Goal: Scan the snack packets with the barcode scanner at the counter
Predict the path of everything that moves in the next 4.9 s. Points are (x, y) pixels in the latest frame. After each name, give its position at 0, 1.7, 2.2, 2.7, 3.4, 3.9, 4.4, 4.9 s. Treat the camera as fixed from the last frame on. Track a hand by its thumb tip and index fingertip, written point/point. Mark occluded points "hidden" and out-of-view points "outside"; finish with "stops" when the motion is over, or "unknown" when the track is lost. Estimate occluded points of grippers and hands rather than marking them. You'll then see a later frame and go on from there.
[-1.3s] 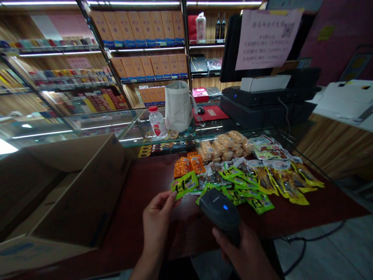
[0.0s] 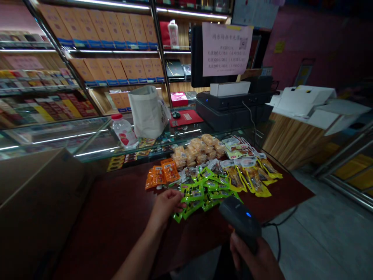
black barcode scanner: (241, 220) hidden hidden (221, 212) (197, 209) (201, 202) (203, 197) (197, 228)
green snack packet: (183, 211) (169, 220) (169, 220) (172, 212) (163, 238) (166, 229) (154, 222) (142, 211)
left hand: (186, 193)/(181, 196) outside (138, 195)/(137, 196) (172, 221)/(165, 218) (158, 232)/(155, 235) (158, 238)/(163, 234) (151, 232)/(150, 232) (141, 222)/(138, 224)

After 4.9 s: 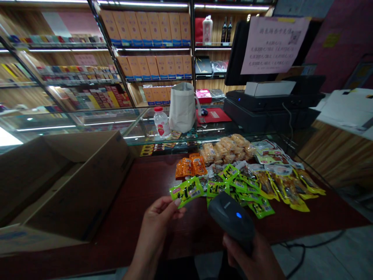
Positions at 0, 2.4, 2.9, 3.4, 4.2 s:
black barcode scanner: (232, 219) hidden hidden (243, 214) (248, 209)
green snack packet: (186, 191) (56, 163) hidden hidden hidden
green snack packet: (217, 189) (217, 189) (217, 189) (217, 189) (209, 194)
left hand: (183, 201)/(177, 202) (44, 158)/(43, 160) unknown

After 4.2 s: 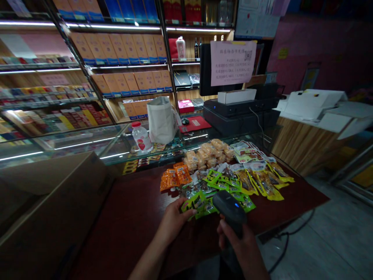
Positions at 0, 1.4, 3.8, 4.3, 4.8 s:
black barcode scanner: (230, 211) (198, 222) hidden (233, 204) (237, 208)
green snack packet: (194, 203) (166, 200) hidden hidden hidden
left hand: (197, 211)/(193, 209) (159, 210)/(153, 214) unknown
right hand: (220, 219)/(219, 225) (190, 240)/(199, 248) unknown

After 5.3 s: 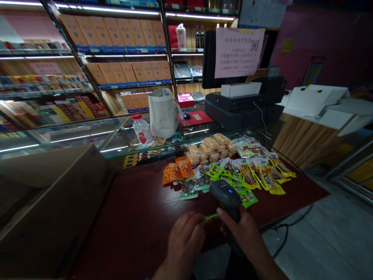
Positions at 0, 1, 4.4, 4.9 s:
black barcode scanner: (226, 197) (223, 200) (261, 201) (255, 195)
green snack packet: (211, 218) (202, 219) hidden hidden
green snack packet: hidden hidden (226, 194) (217, 202)
left hand: (200, 225)/(206, 228) (188, 222)/(188, 235) (220, 195)/(216, 204) (215, 199)/(204, 206)
right hand: (218, 207)/(222, 208) (211, 217)/(212, 204) (259, 218)/(257, 222) (249, 208)/(255, 216)

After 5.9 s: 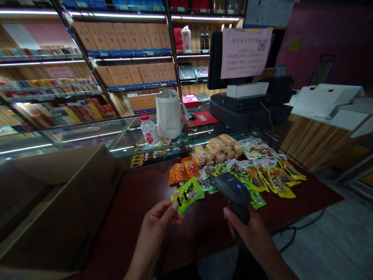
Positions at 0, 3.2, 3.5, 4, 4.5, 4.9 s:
black barcode scanner: (233, 192) (279, 197) (287, 199) (262, 189) (235, 188) (236, 184)
green snack packet: (222, 171) (222, 171) (222, 171) (218, 182) (212, 210) (208, 208)
left hand: (181, 206)/(178, 205) (211, 177)/(216, 177) (215, 174)/(216, 175) (205, 182)/(209, 182) (194, 215)/(199, 208) (192, 212)/(194, 211)
right hand: (224, 207)/(228, 210) (269, 208)/(268, 219) (278, 210)/(275, 221) (256, 199)/(253, 208) (224, 206)/(228, 201) (220, 202)/(226, 200)

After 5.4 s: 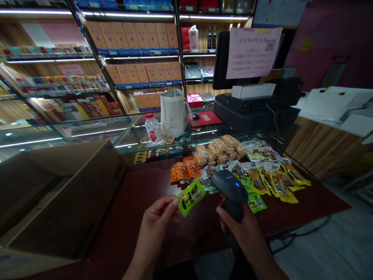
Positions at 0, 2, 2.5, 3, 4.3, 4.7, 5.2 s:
black barcode scanner: (230, 191) hidden (257, 198) (284, 197) (238, 193) (224, 195) (215, 213)
green snack packet: hidden (232, 180) (232, 180) (232, 180) (209, 206) (198, 209) (181, 194)

